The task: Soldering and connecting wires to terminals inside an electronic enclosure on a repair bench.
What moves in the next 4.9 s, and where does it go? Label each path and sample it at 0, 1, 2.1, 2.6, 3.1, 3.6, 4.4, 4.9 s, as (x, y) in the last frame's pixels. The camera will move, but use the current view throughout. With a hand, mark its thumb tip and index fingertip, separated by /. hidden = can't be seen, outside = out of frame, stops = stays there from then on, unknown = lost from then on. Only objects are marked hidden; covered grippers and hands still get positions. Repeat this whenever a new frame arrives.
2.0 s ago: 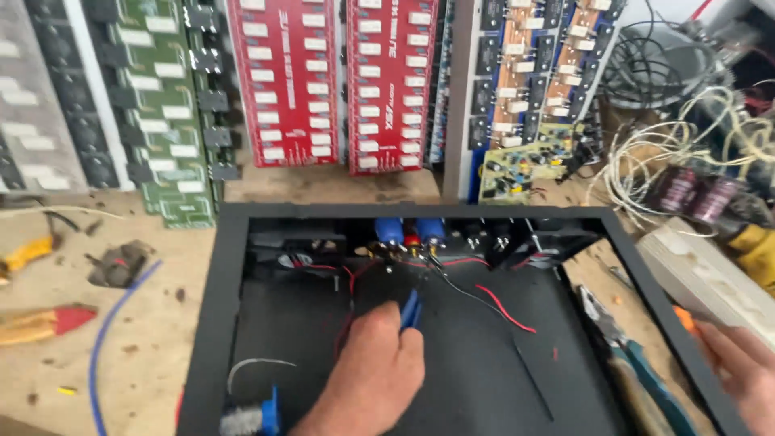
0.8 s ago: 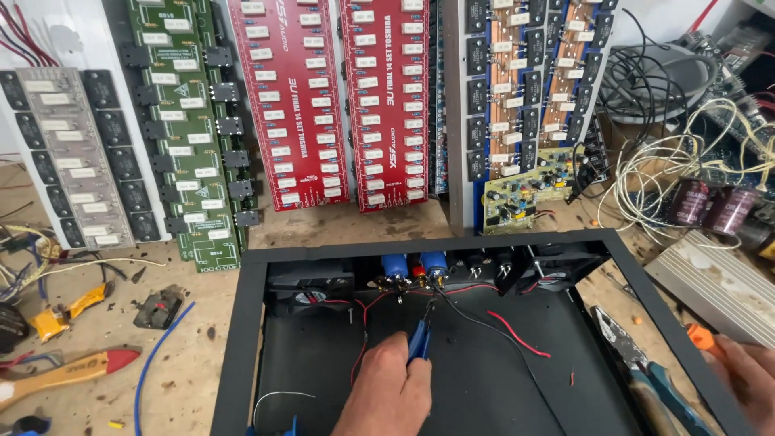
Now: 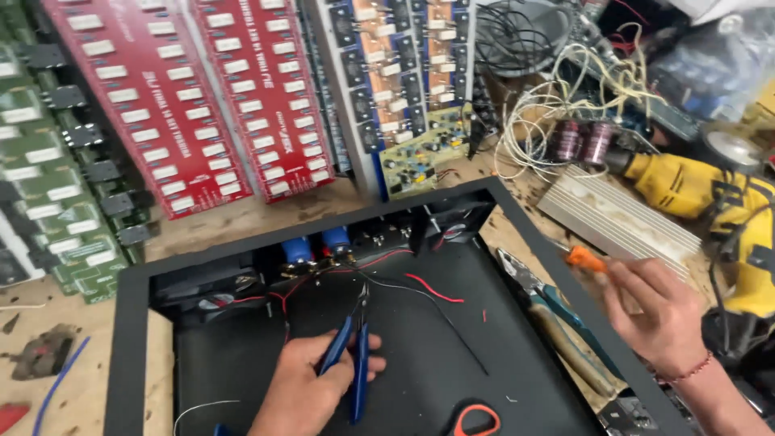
blue-handled wire cutters: (351, 345) (375, 367) (389, 292) (396, 279) (378, 270) (396, 276) (384, 268) (386, 275)
left hand: (352, 354)/(377, 350) (372, 417)/(407, 387) (360, 418)/(369, 429) (355, 420)/outside (352, 418)/(361, 431) (352, 419)/(364, 425) (355, 420)/(371, 408) (356, 420)/(374, 399)
right hand: (604, 277)/(608, 270) (381, 433)/(381, 424) (386, 323)/(430, 299) (387, 304)/(437, 289) (367, 288)/(426, 290) (389, 300)/(438, 285) (374, 286)/(422, 280) (376, 296)/(428, 286)

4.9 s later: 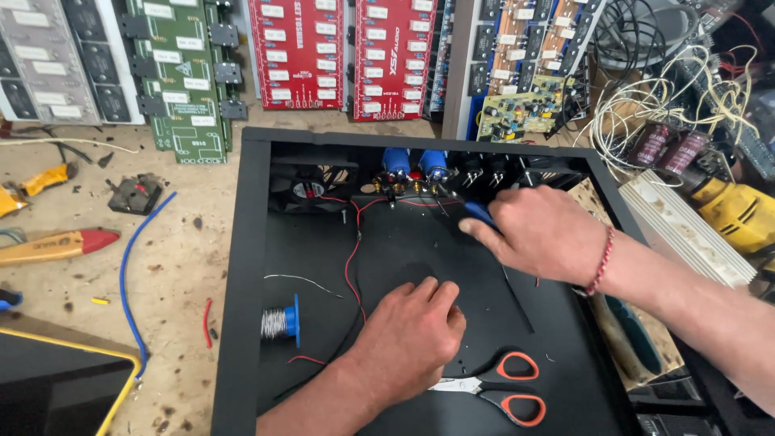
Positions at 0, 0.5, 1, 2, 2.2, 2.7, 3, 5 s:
blue-handled wire cutters: (477, 212) (471, 209) (475, 216) (578, 326) (551, 339) (543, 334) (547, 329) (543, 335)
left hand: (420, 334)/(442, 319) (423, 331)/(443, 320) (434, 328)/(446, 322) (407, 281)/(397, 242) (408, 282)/(394, 242) (435, 286)/(417, 244) (433, 282)/(435, 260) outside/(319, 387)
right hand: (465, 228)/(513, 234) (461, 222)/(508, 231) (463, 233)/(509, 240) (581, 358)/(600, 330) (554, 372)/(570, 344) (553, 369)/(566, 345) (556, 362)/(570, 343) unknown

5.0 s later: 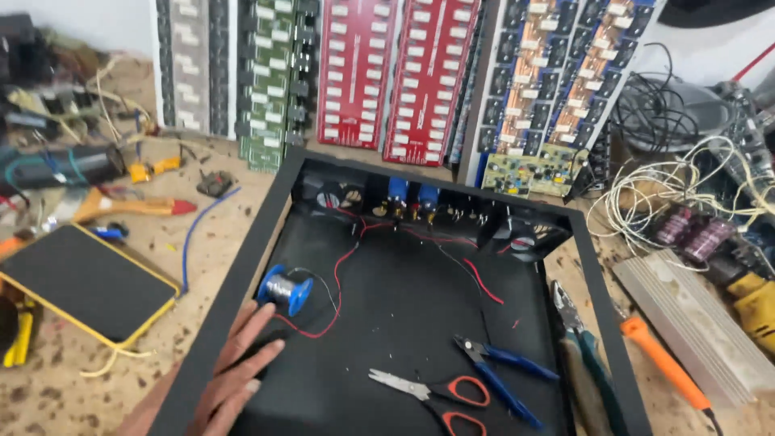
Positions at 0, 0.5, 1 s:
left hand: (250, 383)/(286, 342) (176, 377)/(222, 355) outside/(192, 398)

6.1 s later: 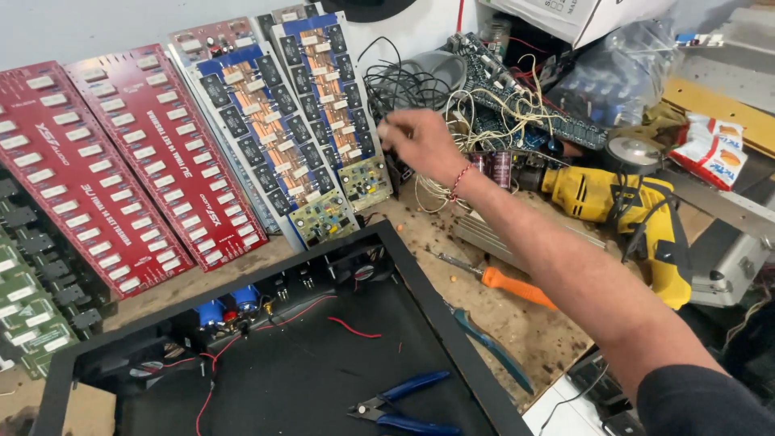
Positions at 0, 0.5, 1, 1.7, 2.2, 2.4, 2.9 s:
long black cable: (397, 97) (429, 59) (412, 94) (403, 169) (391, 165) (391, 169) (402, 172)
right hand: (383, 130)/(383, 145) outside (375, 132)/(385, 143) (438, 49)/(419, 52) (399, 99)/(406, 97) (398, 97)/(398, 95) (397, 83)/(403, 91)

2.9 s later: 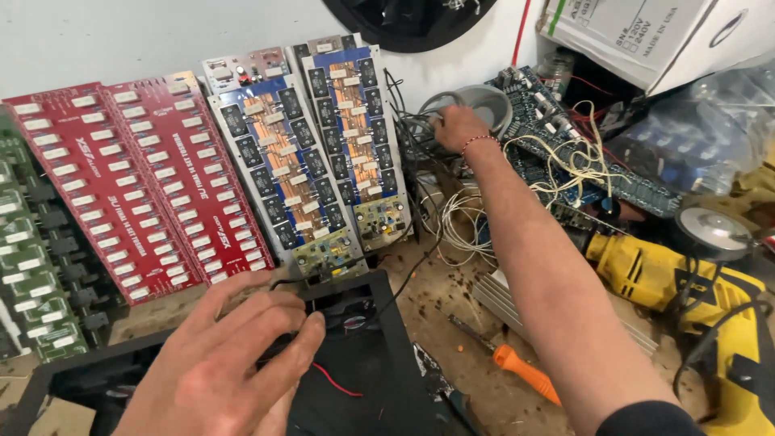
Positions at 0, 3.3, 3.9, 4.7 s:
orange-handled soldering iron: (516, 365) (617, 368) outside outside
long black cable: (412, 224) (312, 280) (223, 376) outside
left hand: (311, 342)/(318, 336) outside/(196, 420) outside outside
right hand: (432, 119)/(439, 127) (664, 397)/(675, 402) outside outside

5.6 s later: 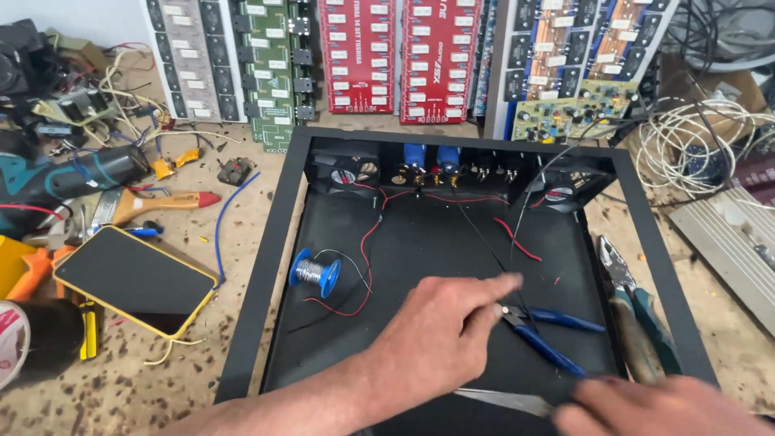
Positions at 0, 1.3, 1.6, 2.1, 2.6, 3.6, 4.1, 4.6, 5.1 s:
red and black scissors: (545, 407) (490, 237) (486, 248) (487, 249) (489, 246) (498, 246) (500, 252) (498, 251) (509, 242)
long black cable: (533, 184) (571, 153) (578, 148) (583, 142) (583, 141) (581, 137) (593, 137) (594, 136) (597, 132)
left hand: (491, 309)/(518, 292) (449, 234)/(467, 212) (464, 230)/(465, 257) (471, 244)/(473, 270) (469, 244)/(476, 270) (472, 238)/(482, 237) (472, 239)/(481, 267) (471, 240)/(480, 259) (471, 231)/(490, 226)
right hand: (573, 434)/(581, 425) (477, 296)/(505, 222) (477, 320)/(505, 234) (476, 315)/(511, 229) (478, 311)/(513, 227) (512, 277)/(517, 220) (507, 290)/(519, 217) (516, 280)/(521, 232) (489, 301)/(506, 245)

